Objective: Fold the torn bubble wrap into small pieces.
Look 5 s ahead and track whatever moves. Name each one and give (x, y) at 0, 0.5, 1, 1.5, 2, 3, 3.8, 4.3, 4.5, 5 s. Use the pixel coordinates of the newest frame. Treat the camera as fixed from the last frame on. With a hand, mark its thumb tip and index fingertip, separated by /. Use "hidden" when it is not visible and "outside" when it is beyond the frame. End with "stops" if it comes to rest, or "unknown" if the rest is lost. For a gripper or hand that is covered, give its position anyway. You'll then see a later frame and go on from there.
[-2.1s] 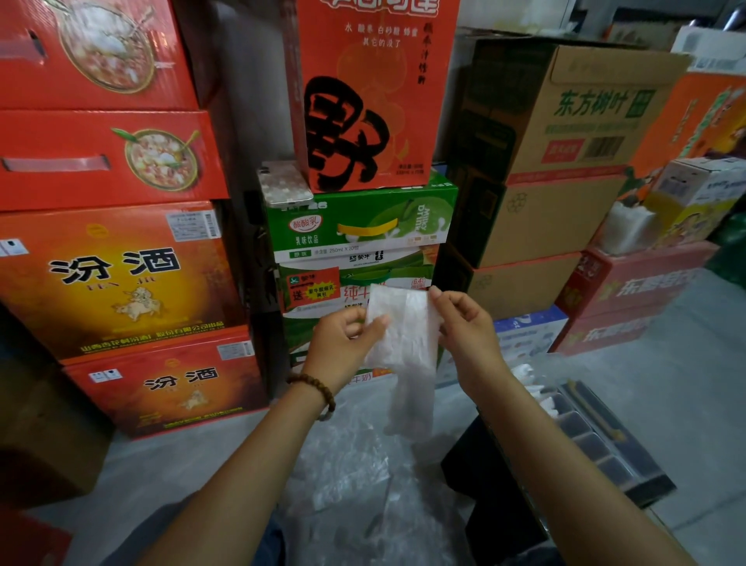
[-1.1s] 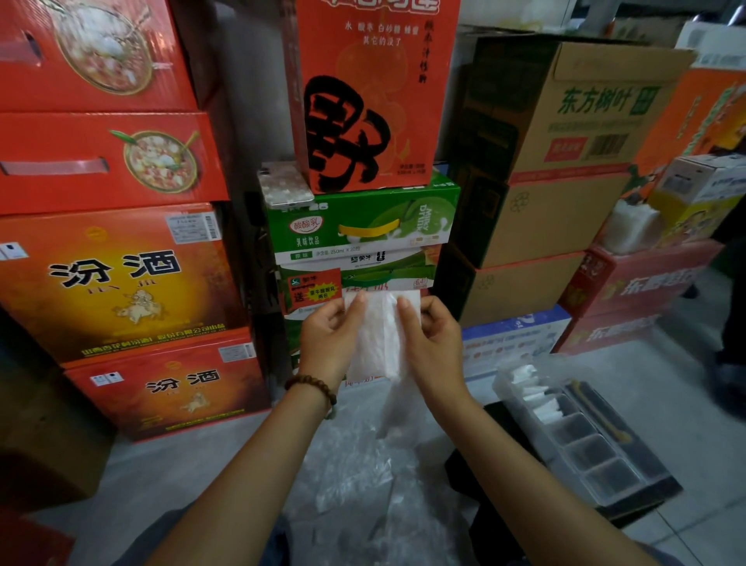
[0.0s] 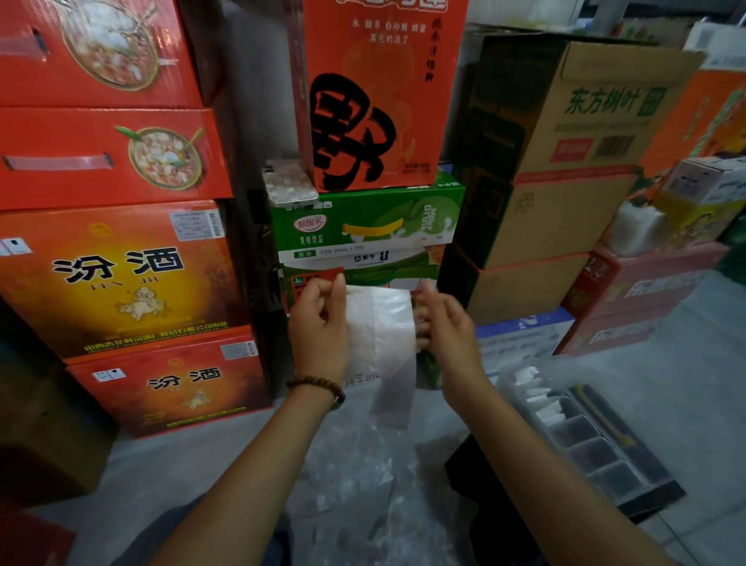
translucent white plastic wrap piece: (381, 338) (383, 317) (405, 315) (412, 337) (403, 345) (381, 336) (395, 336) (400, 329) (378, 308) (374, 311)
left hand: (341, 275)/(345, 302) (352, 281)/(359, 312) (374, 301)/(378, 319) (395, 322)/(399, 301) (389, 307)/(390, 304) (400, 323)/(392, 307) (416, 358)/(403, 324) (413, 350)/(404, 332) (392, 327)/(381, 316) (385, 316)/(378, 298)
right hand: (422, 284)/(411, 307) (394, 309)/(388, 324) (408, 310)/(400, 314) (405, 310)/(396, 316) (405, 311)/(380, 316) (408, 321)/(432, 310) (417, 303)/(417, 311) (430, 291)/(415, 297) (438, 280)/(421, 262) (400, 352)/(386, 314)

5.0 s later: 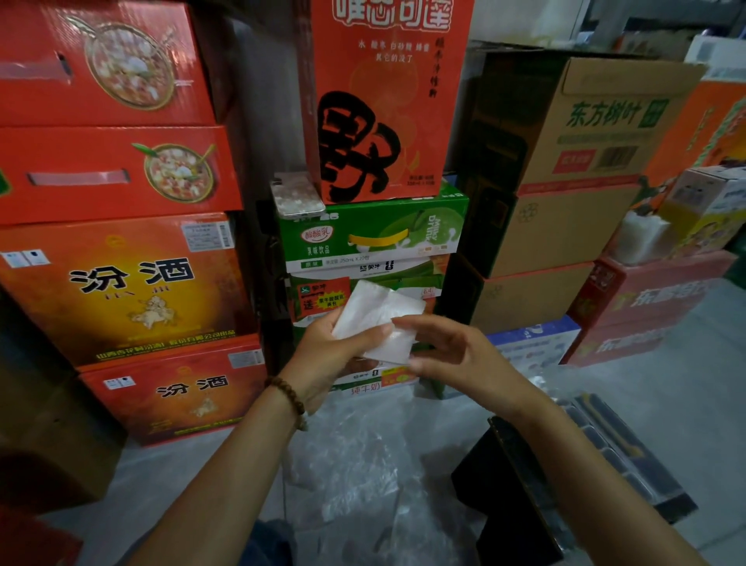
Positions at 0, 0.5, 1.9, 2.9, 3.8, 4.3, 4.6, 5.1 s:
translucent white plastic wrap piece: (380, 321) (418, 311) (409, 302) (412, 315) (417, 326) (418, 315) (438, 320) (433, 322)
left hand: (390, 326)/(383, 308) (408, 328)/(400, 290) (403, 292)/(409, 290) (407, 285)/(402, 310) (427, 308)/(425, 311) (406, 300)/(409, 299) (420, 311)/(407, 299) (426, 320)/(426, 305)
right hand: (405, 362)/(392, 324) (431, 328)/(430, 314) (421, 308)/(421, 311) (425, 292)/(425, 310) (438, 293)/(444, 318) (442, 307)/(450, 306) (456, 305)/(475, 298) (438, 322)/(437, 301)

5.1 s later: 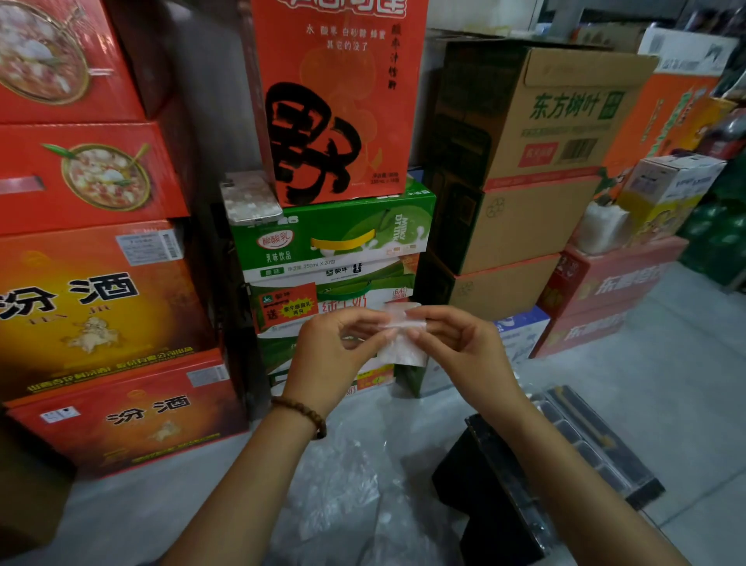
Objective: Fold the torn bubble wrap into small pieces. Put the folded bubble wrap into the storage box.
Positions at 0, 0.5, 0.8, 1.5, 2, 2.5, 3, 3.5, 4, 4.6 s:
translucent white plastic wrap piece: (402, 335) (401, 328) (399, 320) (434, 316) (505, 340) (537, 403) (534, 439) (530, 446) (550, 447) (575, 449)
left hand: (395, 332)/(394, 317) (400, 326)/(392, 318) (394, 326)/(389, 323) (432, 318)/(445, 319) (503, 337)/(512, 341) (540, 389)/(553, 401) (551, 445)/(547, 435) (547, 448)/(541, 434) (426, 440)/(417, 436) (385, 505)/(372, 512)
right hand: (408, 333)/(406, 311) (417, 319)/(416, 320) (407, 331)/(398, 321) (448, 319)/(429, 317) (530, 340)/(530, 343) (569, 403)/(559, 403) (562, 431)/(556, 435) (556, 444)/(556, 445) (475, 414)/(475, 418) (421, 513)/(434, 494)

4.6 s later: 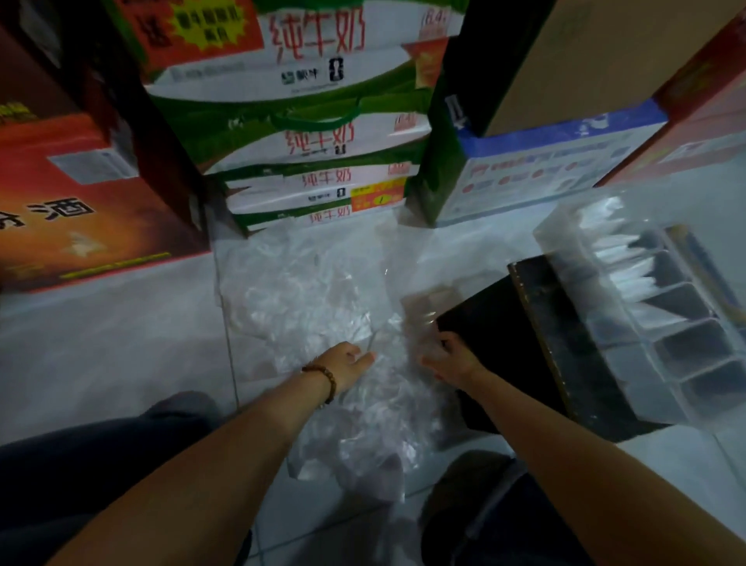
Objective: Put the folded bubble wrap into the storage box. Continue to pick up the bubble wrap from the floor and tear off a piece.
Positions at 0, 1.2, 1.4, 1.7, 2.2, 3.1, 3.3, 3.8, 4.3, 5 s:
left hand: (375, 352)/(360, 353) (445, 114)/(368, 172) outside/(272, 92) outside/(256, 79) unknown
right hand: (419, 361)/(437, 340) (508, 80)/(424, 161) (433, 260)/(423, 265) (526, 168)/(498, 208) unknown

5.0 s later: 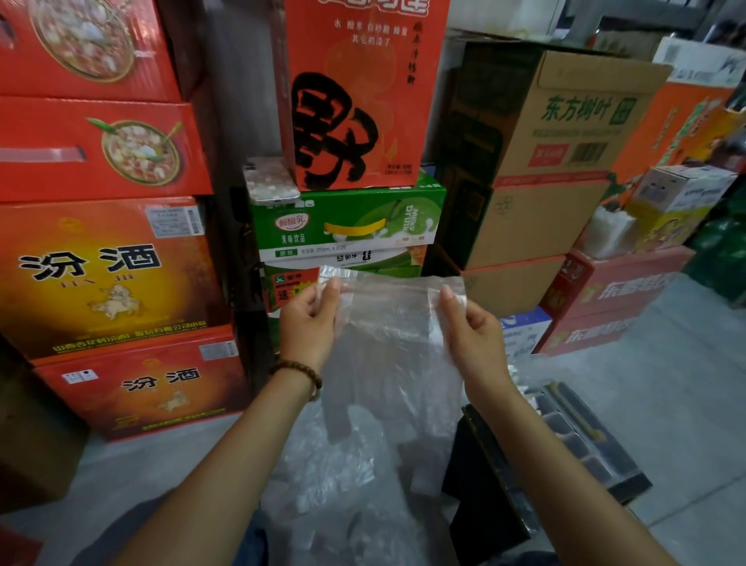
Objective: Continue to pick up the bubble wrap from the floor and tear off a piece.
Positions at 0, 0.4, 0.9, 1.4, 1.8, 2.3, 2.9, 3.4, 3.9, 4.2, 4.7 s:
translucent white plastic wrap piece: (390, 356) (390, 347) (407, 343) (388, 352) (394, 356) (400, 349) (403, 358) (410, 346) (413, 357) (413, 344) (397, 329)
left hand: (336, 277)/(352, 289) (345, 276)/(356, 283) (390, 292)/(391, 271) (372, 284)/(388, 284) (375, 284)/(396, 288) (402, 321)/(409, 323) (394, 329)/(401, 341) (379, 308)/(386, 334) (393, 339)/(398, 342) (397, 341)/(400, 330) (381, 302)/(383, 297)
right hand: (443, 286)/(452, 329) (439, 287)/(412, 296) (421, 284)/(388, 281) (412, 291)/(411, 286) (416, 289)/(401, 296) (433, 282)/(416, 283) (445, 287)/(438, 302) (480, 278)/(477, 296) (472, 278)/(462, 295) (483, 266)/(448, 277) (417, 312)/(409, 306)

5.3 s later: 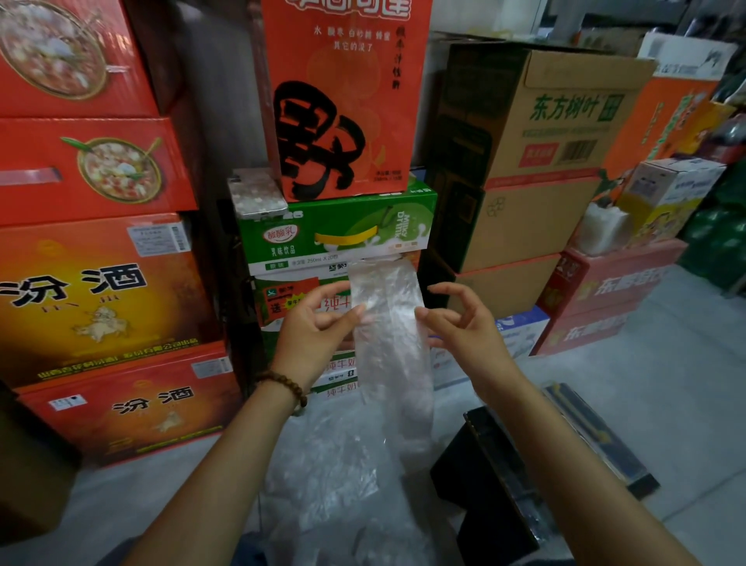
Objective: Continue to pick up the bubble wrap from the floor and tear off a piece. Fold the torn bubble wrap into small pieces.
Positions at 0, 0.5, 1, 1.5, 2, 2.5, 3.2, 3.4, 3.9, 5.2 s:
translucent white plastic wrap piece: (393, 348) (393, 358) (394, 359) (388, 346) (396, 348) (407, 335) (392, 349) (391, 346) (373, 327) (399, 341)
left hand: (364, 307)/(354, 283) (370, 320)/(371, 308) (362, 317)/(361, 315) (361, 307)/(361, 311) (379, 314)/(384, 323) (370, 301)/(379, 312) (381, 296)/(388, 311) (375, 294)/(383, 311) (339, 278)/(349, 296) (386, 330)/(388, 314)
right hand: (417, 309)/(425, 290) (412, 317)/(410, 303) (414, 320)/(413, 307) (414, 312)/(418, 313) (418, 291)/(415, 312) (425, 287)/(420, 297) (393, 297)/(394, 310) (410, 289)/(406, 319) (399, 291)/(385, 317) (397, 304)/(378, 310)

